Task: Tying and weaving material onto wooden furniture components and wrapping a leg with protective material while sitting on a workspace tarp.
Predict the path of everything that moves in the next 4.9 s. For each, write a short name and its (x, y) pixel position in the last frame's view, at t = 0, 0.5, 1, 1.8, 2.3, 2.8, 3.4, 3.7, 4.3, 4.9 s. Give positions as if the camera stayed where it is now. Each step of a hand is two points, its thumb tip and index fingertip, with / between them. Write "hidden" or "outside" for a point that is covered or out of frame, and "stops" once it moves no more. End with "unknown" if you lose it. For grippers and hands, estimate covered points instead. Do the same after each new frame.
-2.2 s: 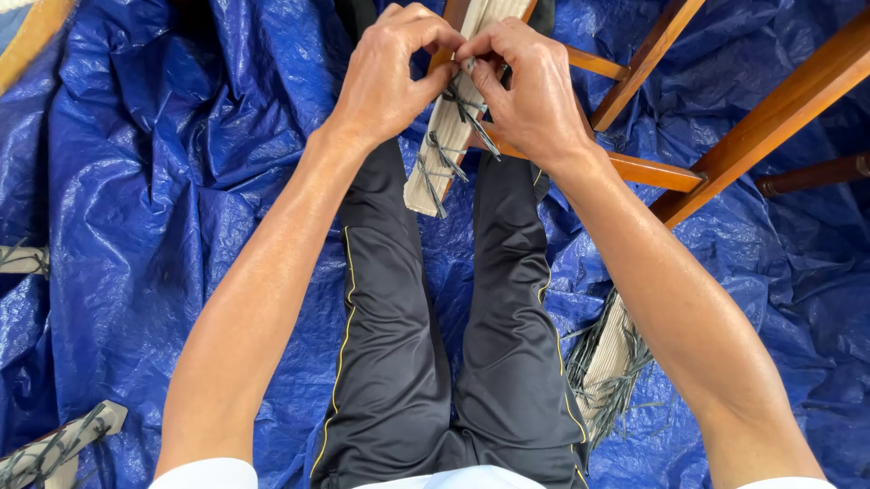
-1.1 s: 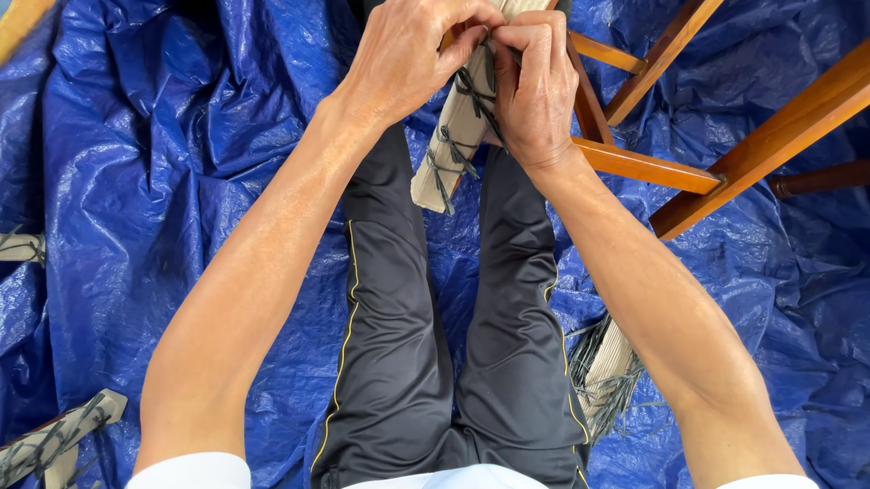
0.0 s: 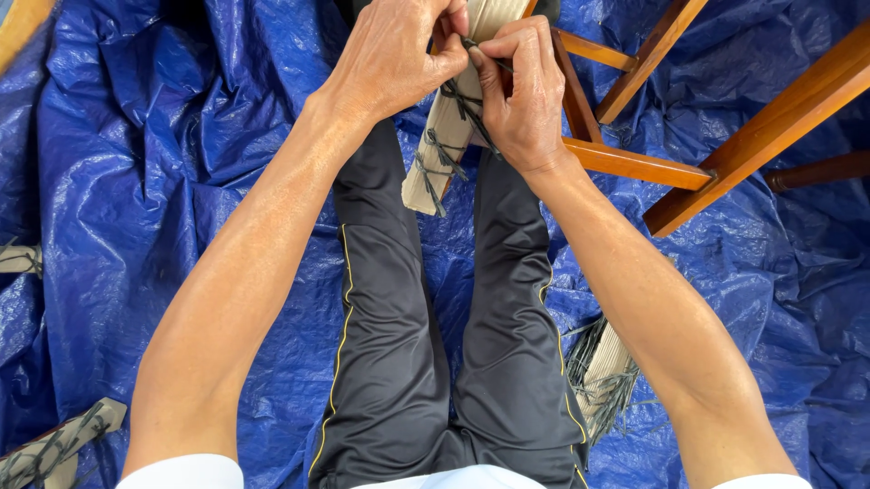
dark green tie strip: hidden hidden hidden hidden hidden hidden (605, 289) (597, 268) (552, 73) (469, 13)
left hand: (454, 42)/(450, 29) (428, 36)/(426, 6) (396, 232)/(393, 216) (397, 246)/(400, 230) (393, 247)/(395, 233) (389, 247)/(392, 232) (393, 232)/(394, 218) (386, 226)/(388, 208) (326, 144)/(322, 135) outside
right hand: (473, 51)/(491, 52) (515, 115)/(527, 109) (483, 268)/(484, 267) (568, 336)/(575, 326) (562, 327)/(577, 316) (557, 329)/(572, 318) (598, 307)/(611, 295) (591, 290)/(588, 287) (558, 97)/(550, 96) (491, 16)/(476, 3)

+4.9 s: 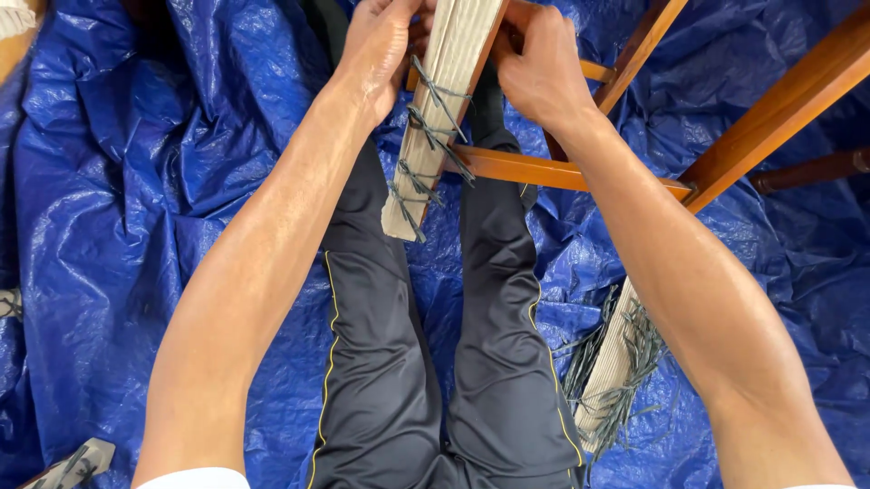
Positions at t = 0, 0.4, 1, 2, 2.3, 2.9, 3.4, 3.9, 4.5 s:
dark green tie strip: (480, 34) outside (514, 52) hidden hidden outside (508, 1) (494, 33) (507, 21)
left hand: outside/(435, 16) outside (472, 16)/outside (520, 43)/(508, 38) (515, 5)/outside (495, 23)/outside (451, 11)/(453, 23) (481, 26)/(483, 8) outside/(493, 15)
right hand: (504, 35)/(488, 21) (536, 30)/(516, 24) (515, 48)/(504, 28) (504, 21)/outside (499, 18)/(493, 11) (500, 1)/(507, 11) (505, 14)/(515, 22) (517, 35)/(513, 15) (502, 28)/(508, 17)

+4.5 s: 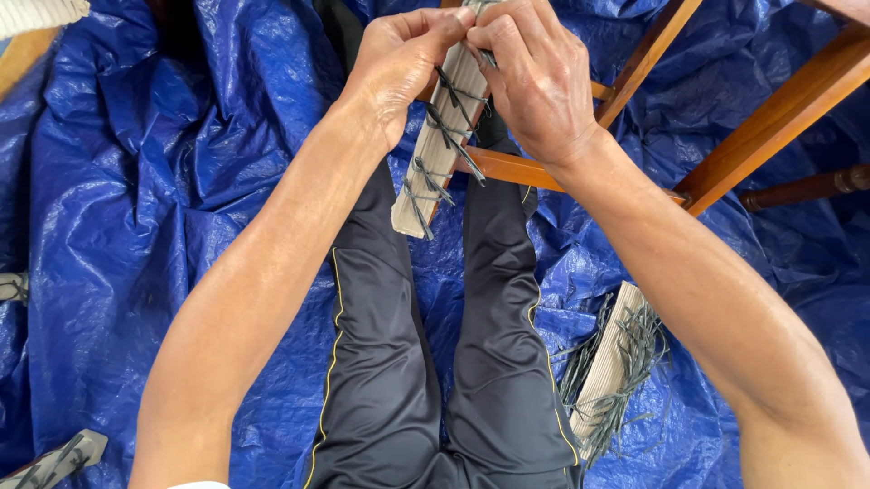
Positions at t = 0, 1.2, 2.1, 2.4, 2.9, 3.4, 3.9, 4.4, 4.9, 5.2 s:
dark green tie strip: (481, 49) (459, 30) (451, 35) (455, 35) (452, 32) (459, 30) (470, 41) (467, 34) (464, 38) (468, 44)
left hand: (465, 12)/(467, 43) (456, 20)/(451, 12) (435, 29)/(417, 37) (451, 30)/(434, 36) (457, 26)/(441, 30) (444, 45)/(434, 42) (460, 49)/(461, 29) (461, 39)/(452, 34) (458, 42)/(452, 34) (461, 48)/(458, 35)
right hand: (476, 55)/(483, 45) (477, 21)/(484, 13) (465, 20)/(474, 13) (465, 31)/(461, 23) (451, 44)/(452, 34) (458, 33)/(470, 34) (482, 27)/(482, 17) (479, 41)/(480, 28) (473, 45)/(479, 36) (475, 48)/(483, 42)

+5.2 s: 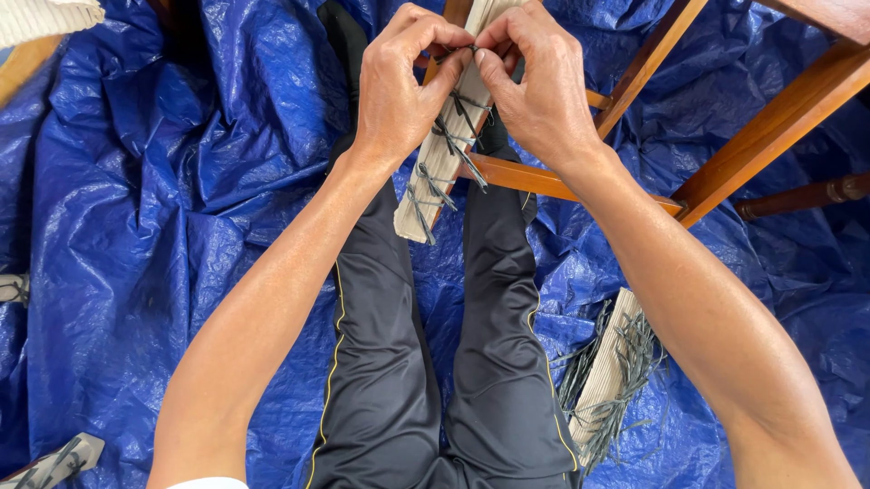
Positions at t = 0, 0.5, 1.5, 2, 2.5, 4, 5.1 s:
dark green tie strip: (473, 49) (469, 43) (458, 45) (456, 58) (465, 88) stops
left hand: (466, 53)/(464, 40) (467, 42)/(461, 36) (457, 58)/(451, 54) (450, 66)/(442, 60) (448, 80)/(432, 58) (375, 302)/(376, 297) (373, 297)/(375, 290)
right hand: (480, 54)/(488, 48) (480, 48)/(485, 44) (476, 56)/(474, 51) (474, 53)/(474, 51) (518, 64)/(530, 24) (543, 391)/(549, 380) (563, 376)/(579, 354)

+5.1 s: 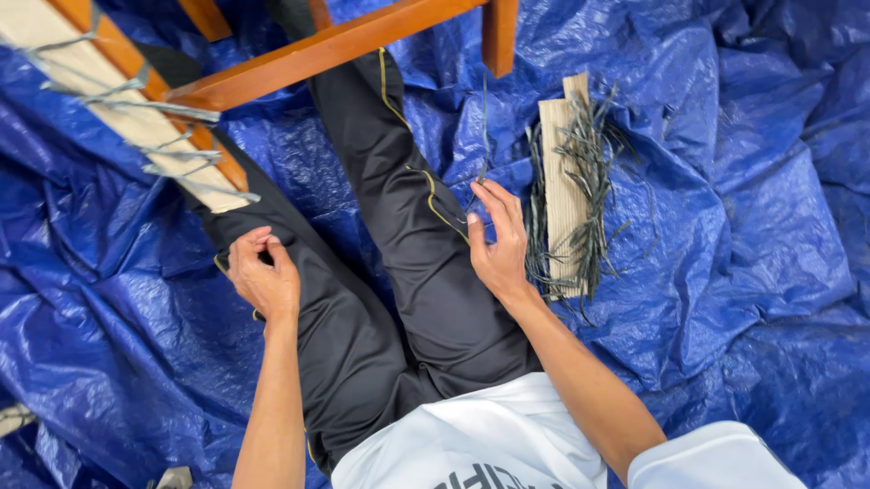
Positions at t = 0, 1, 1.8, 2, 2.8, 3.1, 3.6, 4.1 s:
dark green tie strip: (484, 156) (274, 204) hidden hidden outside outside outside outside
left hand: (272, 240)/(268, 232) (197, 231)/(219, 225) outside outside outside outside outside outside
right hand: (475, 217)/(477, 187) (351, 196)/(344, 203) outside outside outside outside outside outside

